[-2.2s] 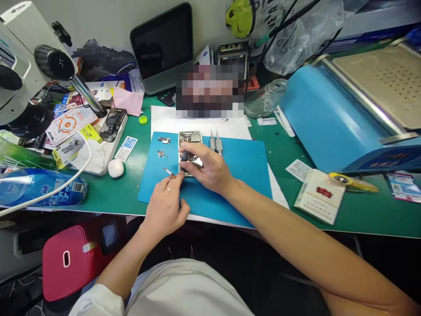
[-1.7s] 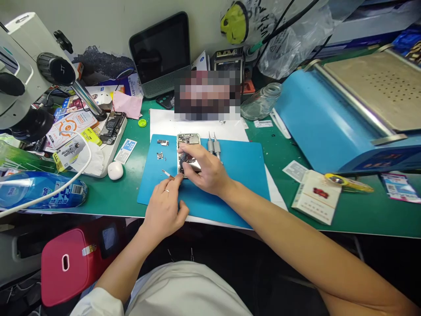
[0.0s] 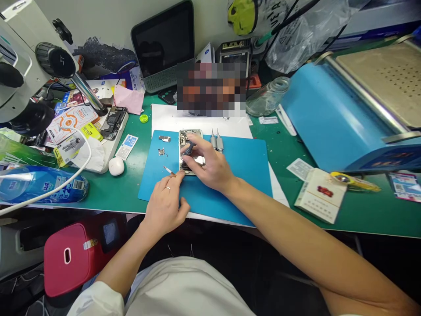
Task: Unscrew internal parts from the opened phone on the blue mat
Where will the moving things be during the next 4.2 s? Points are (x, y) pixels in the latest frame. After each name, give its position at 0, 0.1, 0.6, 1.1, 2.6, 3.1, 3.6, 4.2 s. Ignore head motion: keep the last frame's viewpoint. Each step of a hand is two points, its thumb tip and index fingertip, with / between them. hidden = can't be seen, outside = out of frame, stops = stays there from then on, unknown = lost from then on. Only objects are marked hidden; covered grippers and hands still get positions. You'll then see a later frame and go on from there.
grey precision screwdriver: (187, 153) (187, 152) (194, 147) (198, 144) (203, 141) stops
lit cigarette: (169, 170) (169, 171) (168, 170) (160, 167) (159, 145) (145, 154) stops
left hand: (181, 196)/(186, 172) (181, 196)/(186, 172) (181, 196)/(185, 170) (179, 191)/(179, 167) (172, 169)/(175, 148) (161, 175)/(160, 155) (159, 175)/(157, 155) (159, 178)/(158, 154)
right hand: (186, 159)/(185, 138) (186, 158)/(186, 137) (189, 155)/(193, 131) (191, 153)/(199, 128) (192, 153)/(202, 128) stops

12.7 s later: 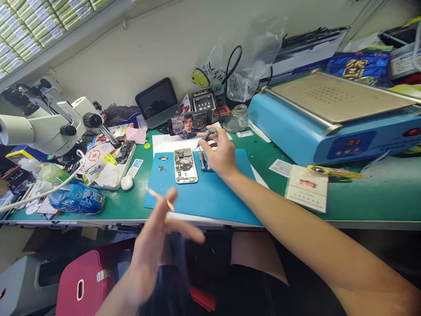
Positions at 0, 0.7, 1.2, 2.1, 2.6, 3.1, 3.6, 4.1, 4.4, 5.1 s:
grey precision screwdriver: (207, 137) (212, 140) (217, 153) (212, 159) (214, 159) (214, 159) (212, 157) (212, 159) stops
lit cigarette: hidden (161, 155) (164, 155) (165, 155) (170, 155) (172, 156) (170, 155) (170, 155) (171, 155) (166, 155)
right hand: (200, 141)/(204, 129) (205, 141)/(200, 139) (218, 160)/(210, 163) (205, 164)/(203, 164) (206, 164)/(204, 163) (206, 161)/(205, 161) stops

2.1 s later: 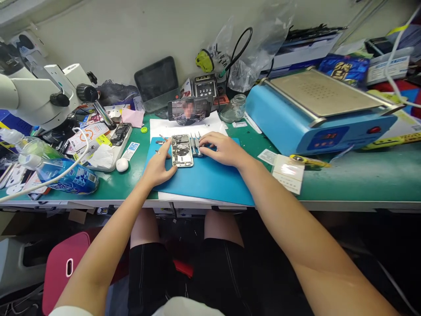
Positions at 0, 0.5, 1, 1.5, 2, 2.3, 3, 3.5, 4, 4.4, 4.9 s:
grey precision screwdriver: (208, 145) (209, 145) (209, 145) (208, 143) (207, 145) (207, 145) (205, 145) (203, 150) (199, 152) (202, 147) (207, 140)
lit cigarette: (162, 138) (168, 138) (170, 139) (168, 138) (168, 138) (168, 139) (164, 138) (162, 139) (156, 143) (157, 154) (163, 158)
left hand: (175, 167)/(172, 138) (182, 167)/(178, 140) (188, 169)/(180, 139) (184, 167)/(177, 139) (179, 167)/(176, 140) (179, 167)/(177, 139) (178, 168)/(172, 139) (165, 169)/(168, 139) (163, 171)/(164, 140) (165, 181)/(165, 150) (171, 185)/(172, 156)
right hand: (200, 150)/(198, 150) (202, 149)/(200, 149) (202, 147)/(200, 147) (201, 146)/(199, 145) (201, 145)/(199, 146) (201, 145)/(199, 147) (200, 146)/(199, 148) (198, 149)/(194, 149) (195, 157)/(188, 146) (192, 153)/(188, 150) (204, 140)/(196, 140)

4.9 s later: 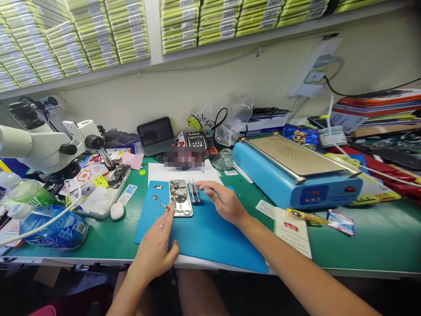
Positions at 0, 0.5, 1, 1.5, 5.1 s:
grey precision screwdriver: (208, 190) (210, 195) (207, 192) (193, 193) (189, 190)
right hand: (205, 191)/(197, 189) (214, 187)/(207, 189) (200, 197)/(197, 182) (187, 199)/(187, 185) (184, 196)/(183, 182)

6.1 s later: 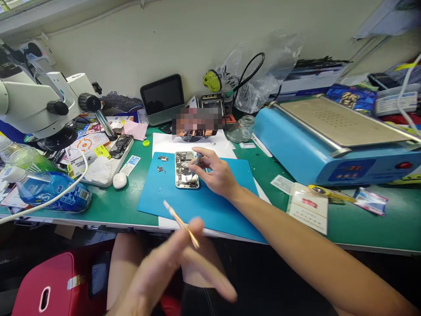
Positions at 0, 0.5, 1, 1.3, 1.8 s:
lit cigarette: (180, 222) (164, 137) (165, 143) (164, 143) (163, 147)
left hand: outside/(197, 232) (176, 167)/(173, 140) (178, 172)/(174, 145) (176, 173)/(174, 146) (164, 158)/(166, 154)

